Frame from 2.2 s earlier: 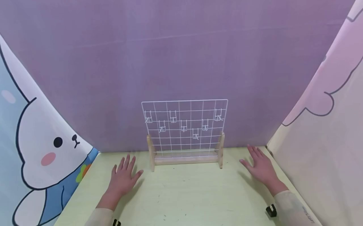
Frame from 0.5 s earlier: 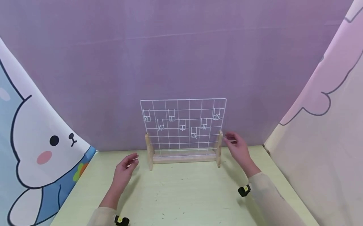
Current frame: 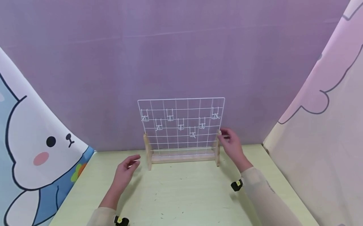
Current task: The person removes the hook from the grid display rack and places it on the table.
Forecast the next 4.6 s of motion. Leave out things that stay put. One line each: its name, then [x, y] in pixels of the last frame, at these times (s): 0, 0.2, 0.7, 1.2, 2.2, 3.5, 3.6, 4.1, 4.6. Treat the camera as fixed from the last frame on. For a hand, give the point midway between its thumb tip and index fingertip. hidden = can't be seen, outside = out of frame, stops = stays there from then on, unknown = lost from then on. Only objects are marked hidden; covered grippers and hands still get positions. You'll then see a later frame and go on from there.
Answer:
left hand: [138, 159] [138, 160] [141, 159] [141, 150] [142, 120] [141, 116] [140, 116] [138, 115] [137, 119]

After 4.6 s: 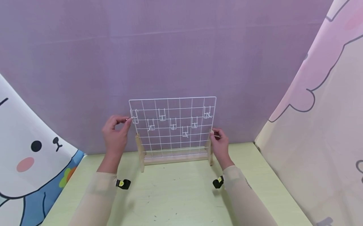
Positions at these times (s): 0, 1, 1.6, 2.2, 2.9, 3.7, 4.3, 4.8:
white wire hook: [134, 117] [133, 129] [139, 139] [144, 146] [150, 153] [152, 161] [151, 165] [151, 168]
left hand: [128, 119] [127, 131] [133, 139] [138, 147] [144, 154] [147, 160] [148, 163] [148, 165]

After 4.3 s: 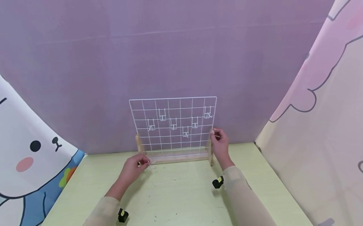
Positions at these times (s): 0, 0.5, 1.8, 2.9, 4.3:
left hand: [148, 164] [148, 166] [147, 167] [146, 152] [149, 130]

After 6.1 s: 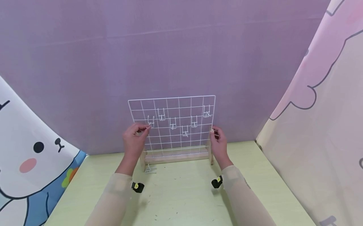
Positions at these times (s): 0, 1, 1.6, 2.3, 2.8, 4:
white wire hook: [151, 123] [153, 133] [156, 139] [158, 144] [160, 148] [162, 155]
left hand: [148, 127] [149, 137] [151, 143] [153, 145] [154, 149] [157, 155]

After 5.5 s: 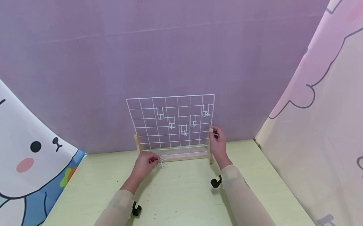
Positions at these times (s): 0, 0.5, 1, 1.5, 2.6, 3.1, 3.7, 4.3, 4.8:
left hand: [159, 161] [159, 161] [159, 162] [159, 162] [158, 160] [157, 153] [158, 139] [157, 128] [157, 121]

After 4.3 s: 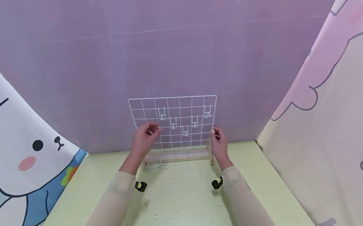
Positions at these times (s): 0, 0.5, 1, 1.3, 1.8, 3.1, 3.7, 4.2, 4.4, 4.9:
white wire hook: [162, 115] [162, 115] [162, 115] [162, 115] [162, 114] [161, 112] [160, 114] [159, 118] [159, 121] [160, 126]
left hand: [159, 129] [159, 122] [161, 120] [161, 120] [162, 119] [160, 115] [158, 117] [157, 121] [158, 124] [158, 129]

